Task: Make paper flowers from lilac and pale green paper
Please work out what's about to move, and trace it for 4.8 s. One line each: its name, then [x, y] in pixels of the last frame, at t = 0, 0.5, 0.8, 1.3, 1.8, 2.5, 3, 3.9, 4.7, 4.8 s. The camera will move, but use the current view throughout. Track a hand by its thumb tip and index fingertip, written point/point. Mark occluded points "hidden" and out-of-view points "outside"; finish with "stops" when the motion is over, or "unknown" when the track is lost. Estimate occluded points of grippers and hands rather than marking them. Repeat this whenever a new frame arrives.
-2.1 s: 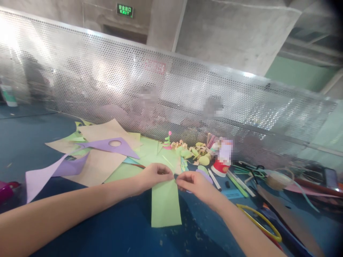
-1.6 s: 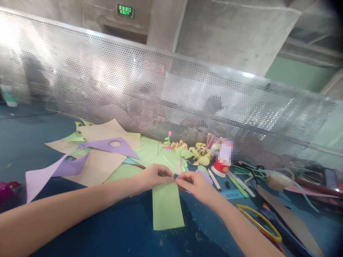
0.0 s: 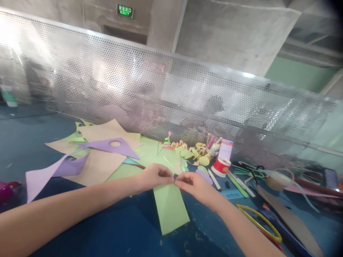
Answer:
left hand: [175, 181]/[175, 182] [174, 181]/[174, 184] [173, 182]/[173, 183] [175, 180]/[174, 182] [173, 184]/[173, 185] [173, 184]/[173, 186] [172, 183]/[172, 184] [173, 184]/[172, 186] [172, 189]/[171, 189] [172, 186]/[169, 190]

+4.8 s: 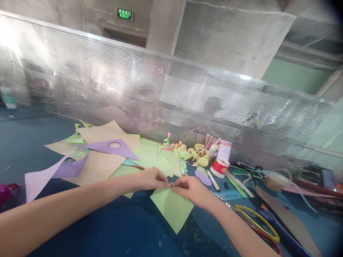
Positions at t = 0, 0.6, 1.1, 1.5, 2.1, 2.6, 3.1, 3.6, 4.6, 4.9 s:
left hand: [171, 187]/[168, 191] [171, 190]/[169, 190] [170, 191]/[169, 190] [169, 194]/[168, 194] [170, 193]/[168, 193] [170, 194]/[169, 194] [169, 193]/[169, 193] [169, 194]/[168, 194] stops

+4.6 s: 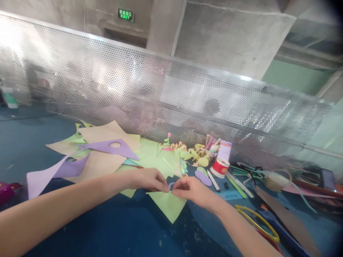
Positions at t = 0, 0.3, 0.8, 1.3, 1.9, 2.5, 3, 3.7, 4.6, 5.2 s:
pale green paper piece: [169, 203] [168, 203] [168, 204] [168, 201] [167, 202] [166, 203] [166, 201] [166, 199] stops

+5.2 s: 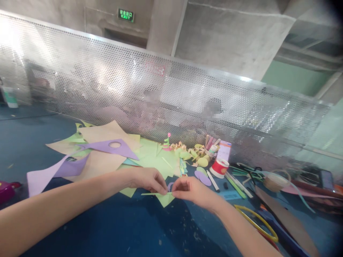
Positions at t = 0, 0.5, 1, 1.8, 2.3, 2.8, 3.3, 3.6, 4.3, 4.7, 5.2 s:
pale green paper piece: [164, 197] [163, 199] [163, 197] [162, 198] [167, 199] [177, 184] [178, 183] [179, 183] [179, 183] [176, 179] [176, 183]
blue hot glue gun: [280, 231] [280, 231] [280, 231] [280, 231] [280, 231] [280, 231] [283, 227] [276, 220] [292, 191] [269, 178] [210, 210]
left hand: [167, 196]/[166, 195] [166, 198]/[166, 198] [166, 200]/[166, 195] [168, 202]/[168, 198] [170, 202]/[171, 198] [181, 184]/[178, 186] [182, 186]/[179, 189] [183, 187]/[181, 188] [182, 186]/[181, 188] [177, 182]/[176, 181] [176, 187]/[175, 184]
right hand: [173, 195]/[172, 193] [172, 198]/[172, 195] [170, 194]/[168, 196] [171, 195]/[170, 198] [174, 197]/[173, 196] [266, 200]/[267, 206] [288, 221]/[287, 229] [280, 230]/[282, 230] [292, 198]/[296, 191] [261, 177]/[251, 178] [203, 219]/[196, 225]

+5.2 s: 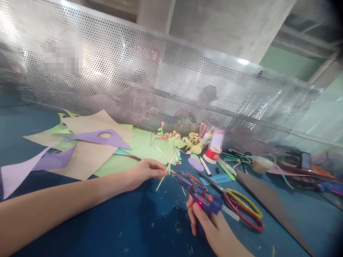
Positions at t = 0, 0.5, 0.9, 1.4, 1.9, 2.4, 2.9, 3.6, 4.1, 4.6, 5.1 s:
right hand: [193, 202]/[187, 208] [192, 203]/[188, 216] [191, 202]/[187, 212] [191, 200]/[188, 215] [191, 201]/[188, 212] [191, 202]/[186, 210] [191, 202]/[187, 210] [192, 202]/[190, 214] [192, 200]/[190, 213] [194, 199]/[192, 213] [193, 201]/[195, 224]

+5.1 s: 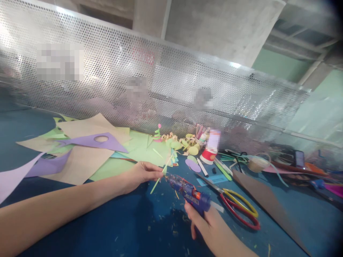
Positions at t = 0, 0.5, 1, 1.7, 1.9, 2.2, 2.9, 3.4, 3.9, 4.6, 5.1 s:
pale green paper piece: [163, 171] [163, 171] [164, 171] [163, 171] [162, 171] [164, 173] [164, 179] [166, 179] [166, 179] [166, 175] [167, 176]
blue hot glue gun: [190, 193] [192, 192] [237, 184] [254, 199] [253, 200] stops
left hand: [164, 175]/[165, 172] [164, 175]/[164, 172] [164, 175]/[165, 173] [164, 175]/[164, 175] [163, 174]/[163, 174] [164, 176]/[165, 174] [164, 182]/[166, 179] [165, 181]/[170, 187] [166, 183]/[167, 187] [167, 178]/[170, 179] [168, 180]/[169, 180]
right hand: [186, 203]/[189, 225] [188, 202]/[188, 218] [226, 190]/[223, 192] [254, 208]/[249, 196] unknown

